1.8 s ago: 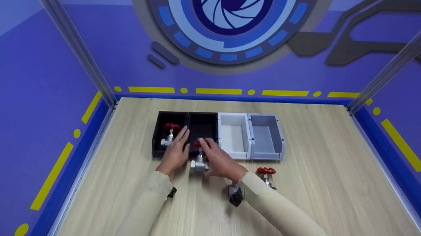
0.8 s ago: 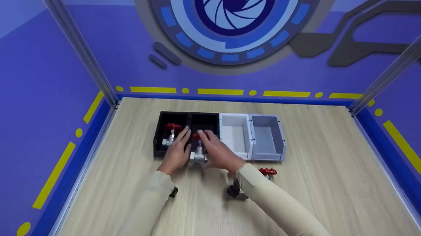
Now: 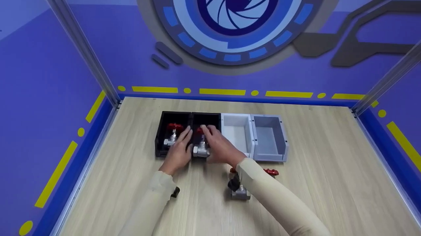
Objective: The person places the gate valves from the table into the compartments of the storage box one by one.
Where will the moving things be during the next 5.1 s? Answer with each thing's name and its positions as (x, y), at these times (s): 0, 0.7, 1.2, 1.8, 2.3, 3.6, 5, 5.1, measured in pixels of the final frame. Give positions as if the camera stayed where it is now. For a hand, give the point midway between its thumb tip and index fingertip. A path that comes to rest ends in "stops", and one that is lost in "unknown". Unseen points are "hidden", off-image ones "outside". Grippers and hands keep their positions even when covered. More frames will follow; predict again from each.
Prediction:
steel gate valve with red handwheel: (202, 144) (204, 139) (206, 138) (203, 136) stops

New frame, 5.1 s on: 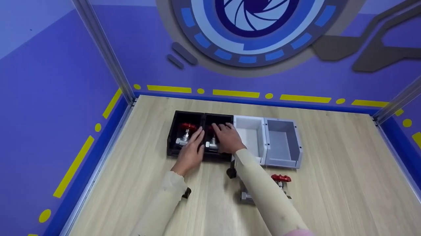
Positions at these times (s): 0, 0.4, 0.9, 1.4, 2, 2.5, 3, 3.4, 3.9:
left hand: (206, 140) (206, 140) (206, 140) (206, 140) (207, 140) (207, 140) (212, 139) (218, 140) (226, 142)
right hand: (218, 139) (217, 140) (217, 139) (217, 139) (219, 135) (222, 134) (229, 135) (233, 138) (240, 142)

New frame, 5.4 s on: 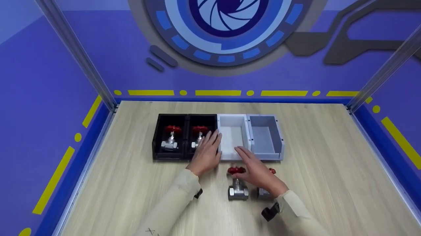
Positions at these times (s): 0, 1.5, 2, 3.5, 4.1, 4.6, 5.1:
steel gate valve with red handwheel: (237, 185) (237, 185) (237, 185) (236, 183) (236, 181) (236, 179) (237, 175)
right hand: (236, 163) (242, 185) (242, 185) (243, 183) (242, 182) (242, 179) (243, 175)

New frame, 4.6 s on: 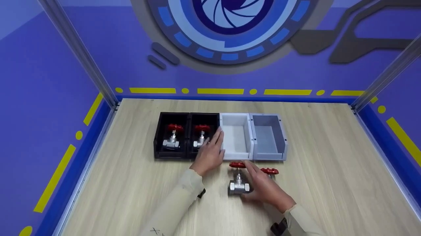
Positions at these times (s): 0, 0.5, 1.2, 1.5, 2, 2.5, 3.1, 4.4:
steel gate valve with red handwheel: (239, 179) (239, 175) (241, 168) (241, 165) (240, 161) (240, 154) (238, 147) (234, 140)
right hand: (245, 179) (245, 175) (247, 169) (247, 166) (246, 161) (245, 156) (244, 149) (240, 142)

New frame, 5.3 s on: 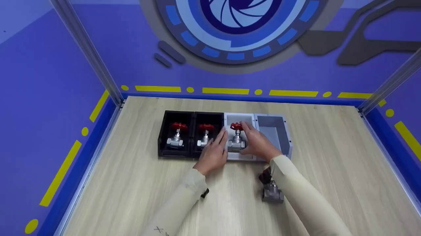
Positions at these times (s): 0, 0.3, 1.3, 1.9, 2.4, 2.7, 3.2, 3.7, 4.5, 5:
left hand: (229, 142) (229, 142) (229, 142) (229, 142) (229, 142) (229, 142) (229, 142) (232, 142) (251, 144) (261, 146)
right hand: (243, 139) (242, 138) (240, 138) (241, 137) (241, 139) (241, 136) (239, 137) (248, 139) (266, 160) (273, 185)

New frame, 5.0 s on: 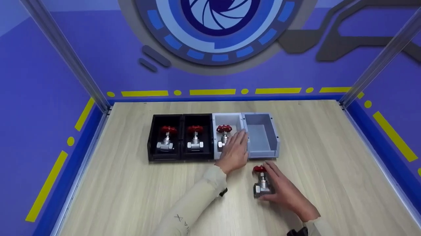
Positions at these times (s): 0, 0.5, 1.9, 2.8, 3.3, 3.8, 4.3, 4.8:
steel gate valve with red handwheel: (262, 182) (263, 181) (261, 180) (261, 176) (261, 170) (261, 163) (260, 155) (262, 150)
right hand: (263, 181) (265, 182) (265, 182) (265, 177) (266, 171) (266, 165) (265, 158) (267, 153)

